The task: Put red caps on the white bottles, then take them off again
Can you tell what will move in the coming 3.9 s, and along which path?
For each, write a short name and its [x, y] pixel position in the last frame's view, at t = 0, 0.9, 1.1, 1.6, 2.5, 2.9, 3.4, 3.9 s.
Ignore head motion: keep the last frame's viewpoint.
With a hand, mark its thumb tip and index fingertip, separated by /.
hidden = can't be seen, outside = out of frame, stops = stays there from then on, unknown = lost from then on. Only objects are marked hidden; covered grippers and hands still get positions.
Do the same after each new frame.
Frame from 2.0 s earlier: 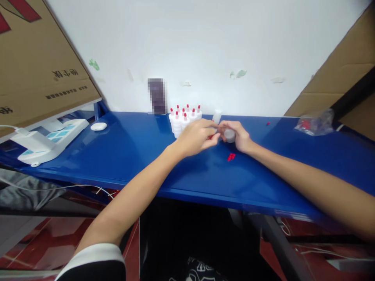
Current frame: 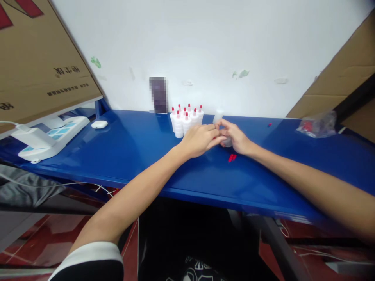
left hand: [224, 138]/[215, 139] [213, 124]/[203, 135] [216, 134]/[206, 142] [219, 133]/[205, 141] [221, 143]/[215, 141] [220, 144]/[213, 141] [229, 148]/[222, 152] [212, 123]/[209, 129]
right hand: [220, 133]/[218, 131] [221, 122]/[215, 133] [223, 122]/[216, 135] [219, 128]/[216, 136] [215, 142]/[204, 130] [218, 141]/[207, 132] [224, 128]/[218, 125] [219, 125]/[215, 134]

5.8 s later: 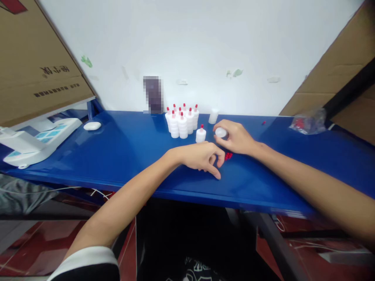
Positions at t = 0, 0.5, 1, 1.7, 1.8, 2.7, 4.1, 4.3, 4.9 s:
white plastic bottle: [221, 133] [223, 130] [221, 132] [222, 137] [223, 138] [229, 133] [223, 133] hidden hidden
small red cap: [214, 154] [213, 143] [213, 133] hidden hidden [202, 120] [213, 132] [215, 130] [219, 123]
left hand: [223, 180]/[216, 170] [220, 142]/[218, 141] [216, 134]/[213, 132] [215, 139]/[215, 138] [215, 140]/[218, 137] [203, 124]/[203, 123] [216, 134]/[217, 135] [217, 136]/[220, 137] [217, 144]/[224, 135]
right hand: [217, 137]/[214, 134] [215, 134]/[217, 132] [216, 136]/[216, 133] [212, 137]/[218, 143] [212, 138]/[217, 144] [214, 136]/[225, 137] [214, 136]/[216, 139] [213, 138]/[218, 142] [219, 137]/[222, 144]

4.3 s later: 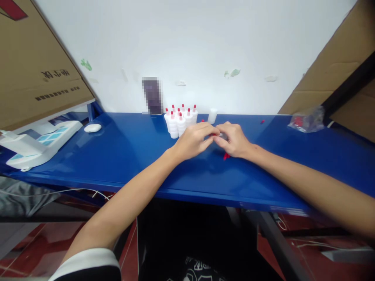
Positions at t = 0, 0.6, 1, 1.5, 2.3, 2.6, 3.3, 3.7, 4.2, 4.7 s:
white plastic bottle: [212, 116] [212, 116] [212, 116] [212, 116] [212, 116] [212, 115] [227, 130] [227, 132] [217, 137] [219, 142]
small red cap: [214, 130] [218, 123] [221, 118] [205, 109] hidden hidden hidden hidden hidden hidden
left hand: [215, 135]/[218, 137] [216, 144]/[223, 135] [218, 140]/[221, 128] [224, 150]/[221, 153] [213, 141]/[209, 149] [219, 145]/[209, 154] [237, 158]/[219, 156] [232, 158]/[218, 159] [211, 146]/[196, 154] [210, 122]/[195, 139]
right hand: [211, 137]/[217, 141] [217, 136]/[221, 143] [217, 119]/[217, 125] [199, 114]/[203, 114] [215, 107]/[219, 111] [211, 107]/[213, 111] [222, 122]/[225, 126] [223, 125]/[223, 130] [211, 140]/[210, 140] [210, 143]/[207, 141]

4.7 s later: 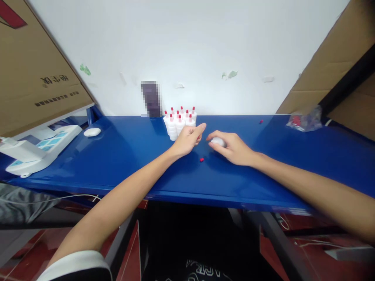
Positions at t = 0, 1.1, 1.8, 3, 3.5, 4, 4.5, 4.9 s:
white plastic bottle: [218, 143] [227, 160] [230, 139] [225, 145] [221, 145] [218, 138] [215, 133] [219, 138]
small red cap: [202, 159] hidden [216, 139] hidden hidden hidden [219, 125] hidden
left hand: [209, 123]/[194, 141] [214, 133]/[197, 146] [214, 128]/[199, 144] [217, 135]/[200, 148] [215, 147]/[202, 154] [215, 153]/[203, 157] [214, 155]/[199, 159] [213, 139]/[201, 148]
right hand: [209, 144]/[207, 143] [222, 164]/[227, 168] [216, 136]/[218, 144] [213, 146]/[217, 149] [210, 147]/[215, 147] [216, 139]/[225, 150] [211, 136]/[209, 133] [207, 147]/[210, 140]

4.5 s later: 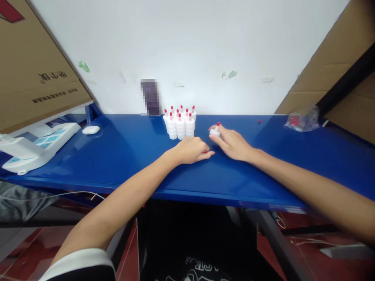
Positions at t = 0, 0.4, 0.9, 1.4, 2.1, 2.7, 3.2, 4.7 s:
white plastic bottle: [215, 133] [218, 137] [223, 144] [221, 140] [219, 135] hidden hidden [226, 130]
small red cap: [219, 124] hidden hidden hidden [221, 126] hidden hidden [236, 121]
left hand: [213, 154]/[199, 158] [212, 138]/[200, 147] [218, 149]/[208, 150] [220, 154]/[206, 154] [209, 145]/[199, 149] [213, 144]/[199, 151] [227, 158]/[214, 155] [209, 154]/[205, 151]
right hand: [211, 135]/[209, 132] [207, 146]/[210, 139] [210, 149]/[217, 143] [224, 140]/[225, 140] [214, 137]/[216, 137] [215, 142]/[213, 130] [213, 167]/[202, 136] [221, 130]/[217, 130]

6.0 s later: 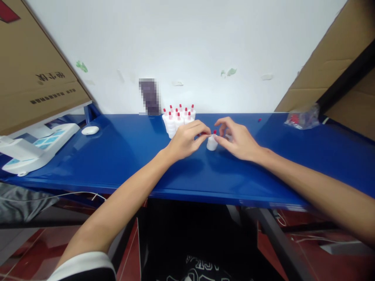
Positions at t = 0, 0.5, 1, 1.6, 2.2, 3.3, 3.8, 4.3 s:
white plastic bottle: hidden [229, 152] [231, 149] [231, 149] [235, 143] [234, 137] [220, 129] hidden
small red cap: hidden hidden hidden hidden [235, 134] hidden [225, 121] hidden
left hand: [208, 133]/[210, 137] [223, 145]/[225, 146] [225, 146]/[227, 148] [231, 145]/[233, 143] [229, 150]/[229, 147] [224, 161]/[222, 159] [220, 159]/[223, 159] [225, 146]/[214, 148]
right hand: [214, 139]/[215, 128] [224, 148]/[222, 126] [226, 141]/[228, 128] [228, 143]/[225, 129] [232, 130]/[234, 135] [228, 116]/[228, 125] [215, 135]/[211, 124] [215, 138]/[212, 121]

